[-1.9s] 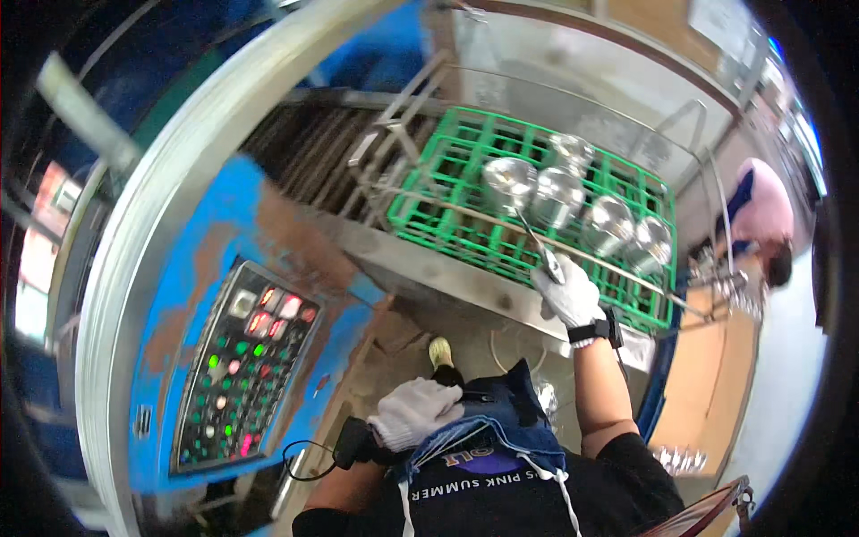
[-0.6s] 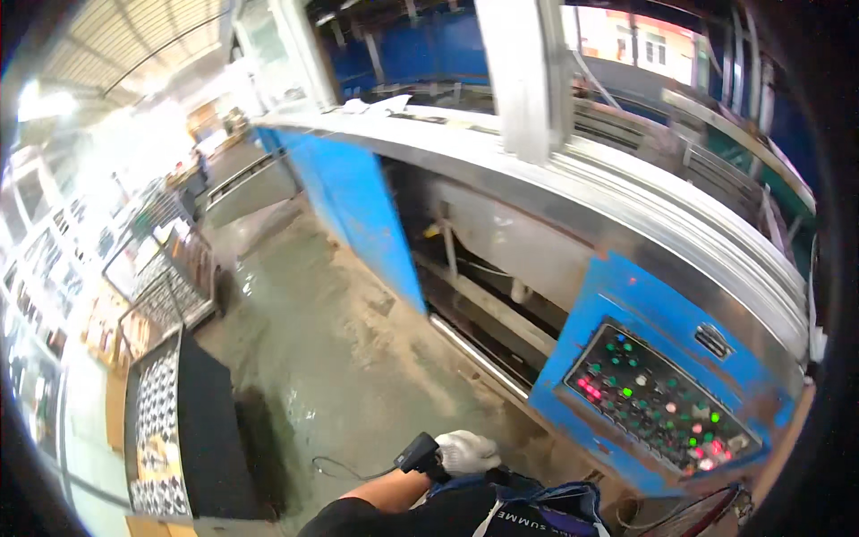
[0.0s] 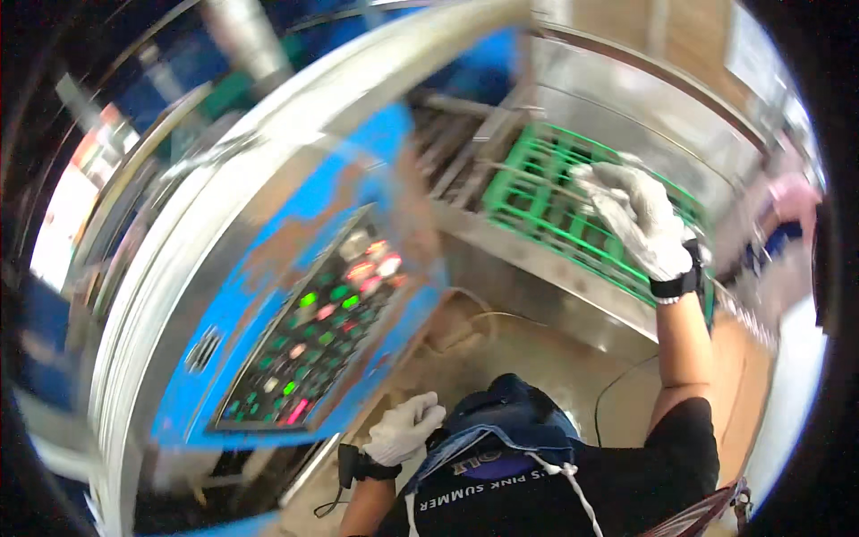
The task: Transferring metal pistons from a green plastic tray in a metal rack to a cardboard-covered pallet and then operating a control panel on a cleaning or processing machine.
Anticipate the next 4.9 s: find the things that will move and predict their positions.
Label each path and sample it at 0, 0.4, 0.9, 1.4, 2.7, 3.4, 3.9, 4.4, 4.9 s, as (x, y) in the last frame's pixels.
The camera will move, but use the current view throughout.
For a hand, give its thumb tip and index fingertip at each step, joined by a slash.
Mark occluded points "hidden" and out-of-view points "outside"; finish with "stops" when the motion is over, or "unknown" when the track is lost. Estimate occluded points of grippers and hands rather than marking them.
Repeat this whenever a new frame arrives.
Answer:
metal piston: (582, 189) (582, 189) (577, 185) (562, 198) (600, 172) (672, 390) (701, 438) (719, 475) (726, 474)
pair of metal pistons: (638, 216) (638, 216) (638, 216) (631, 220) (707, 305) outside outside outside hidden
left hand: (442, 412)/(430, 401) (599, 311)/(588, 280) (611, 203)/(595, 193) (592, 219)/(579, 213) (618, 161)/(622, 161) (694, 399)/(695, 398) (715, 446)/(715, 443) (730, 479)/(729, 478) (732, 476)/(732, 472)
right hand: (599, 203)/(599, 177) (713, 313)/(716, 304) (673, 223)/(686, 214) (611, 214)/(630, 227) (711, 302)/(710, 308) outside outside outside unknown

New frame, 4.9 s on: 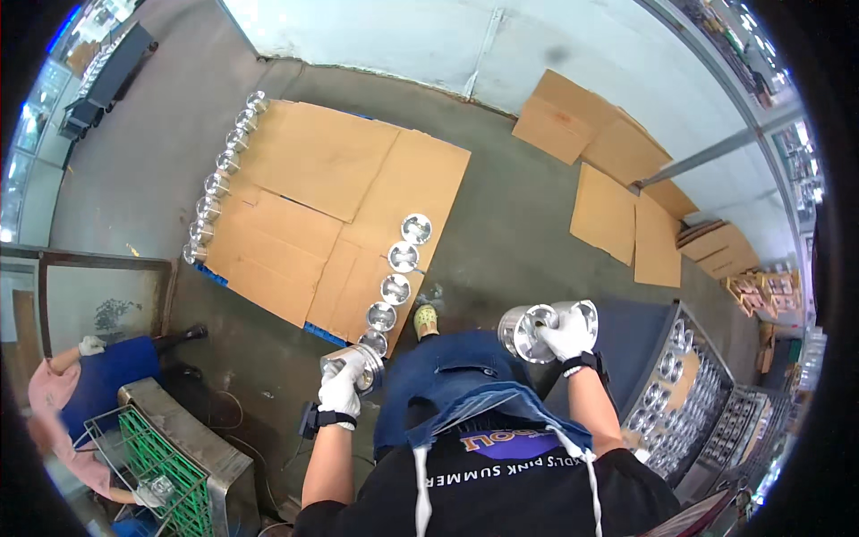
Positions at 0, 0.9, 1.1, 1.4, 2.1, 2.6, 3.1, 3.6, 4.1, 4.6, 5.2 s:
metal piston: (353, 369) (435, 265) (430, 237) (415, 186) (444, 165) (444, 152) (444, 152) (444, 152) (444, 152) hidden hidden
pair of metal pistons: (548, 330) (438, 194) (430, 203) (429, 194) (426, 188) (426, 188) (426, 188) (426, 188) (426, 188) hidden hidden
left hand: (357, 363)/(353, 353) (446, 284)/(431, 293) (446, 258)/(433, 266) (428, 203)/(420, 203) (455, 175)/(451, 173) (442, 163)/(446, 162) outside unknown
right hand: (540, 332)/(553, 326) (436, 201)/(435, 195) (429, 208)/(429, 202) (422, 207)/(417, 190) (478, 236)/(487, 230) (484, 219)/(492, 217) (503, 186)/(510, 184) (479, 168)/(483, 161) (448, 230)/(446, 226) (403, 322)/(393, 309) (337, 426)/(328, 413)

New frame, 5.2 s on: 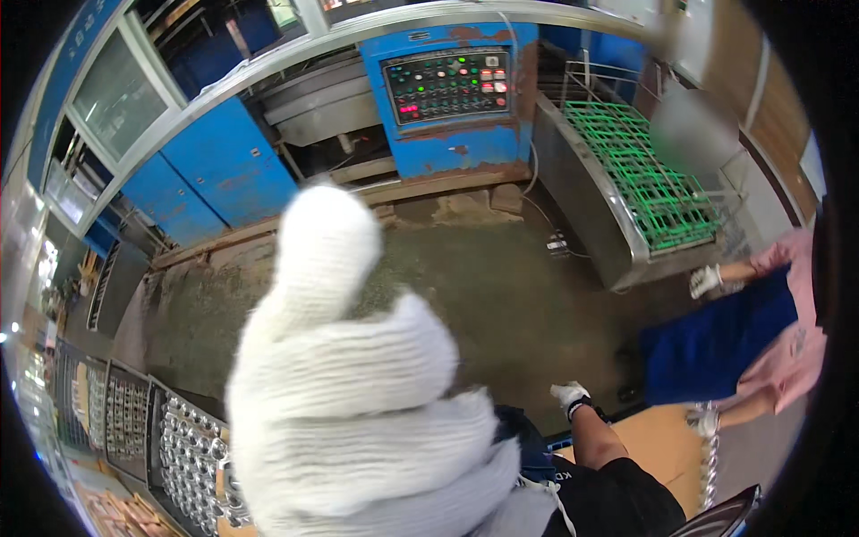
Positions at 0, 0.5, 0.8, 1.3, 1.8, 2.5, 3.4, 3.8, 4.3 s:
left hand: (518, 437)/(491, 418) (352, 203)/(350, 189) (404, 214)/(396, 212) (404, 158)/(398, 165) (408, 127)/(405, 127) (430, 107)/(426, 107) (427, 101)/(425, 105) (435, 113)/(432, 116) (428, 98)/(426, 101)
right hand: (550, 389)/(560, 387) (538, 354)/(540, 361) (520, 317)/(525, 328) (522, 243)/(523, 251) (455, 88)/(450, 99) (450, 87)/(452, 93) (428, 77)/(422, 82) unknown

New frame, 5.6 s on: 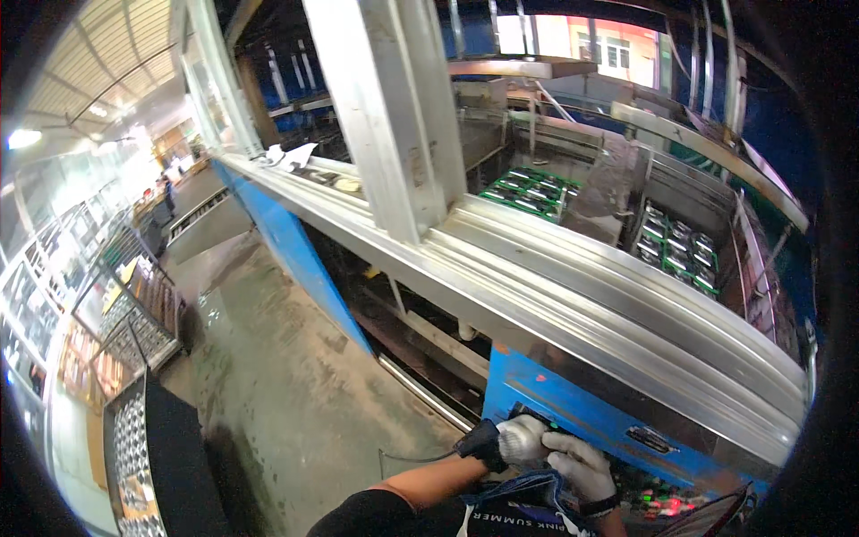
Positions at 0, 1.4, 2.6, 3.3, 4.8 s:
left hand: (550, 453)/(558, 449) (535, 446)/(544, 440) (543, 428)/(528, 433) (557, 427)/(545, 430) (560, 423)/(560, 422)
right hand: (558, 463)/(554, 445) (547, 462)/(547, 446) (540, 437)/(551, 425) (554, 432)/(562, 427) (785, 351)/(789, 331)

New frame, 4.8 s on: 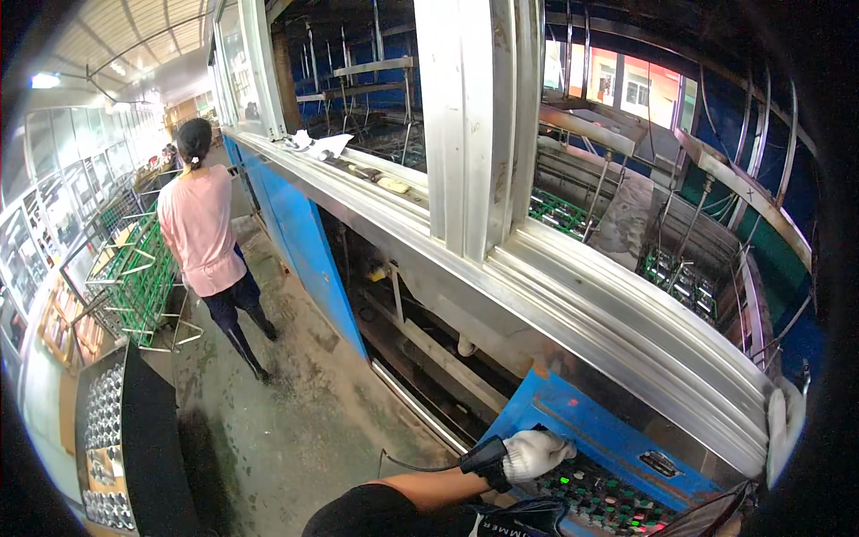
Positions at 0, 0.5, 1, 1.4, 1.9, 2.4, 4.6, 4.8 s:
left hand: (570, 452)/(568, 451) (575, 455)/(563, 455) (561, 456)/(556, 456) (554, 450)/(551, 449) (555, 448)/(550, 447) (554, 453)/(552, 455) stops

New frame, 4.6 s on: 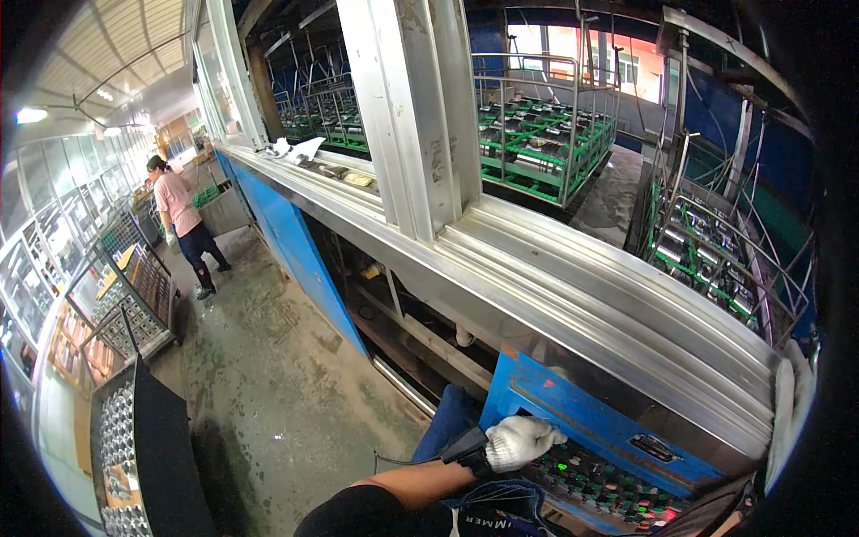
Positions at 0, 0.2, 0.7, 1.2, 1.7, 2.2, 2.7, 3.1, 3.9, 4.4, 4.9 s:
left hand: (553, 437)/(553, 441) (555, 437)/(554, 439) (557, 437)/(554, 440) (554, 438)/(553, 440) (545, 441)/(544, 452) (552, 444)/(540, 444) (538, 435)/(540, 436) (497, 397)/(499, 402) (421, 320)/(399, 325) (386, 296)/(383, 298) (391, 315)/(390, 315)

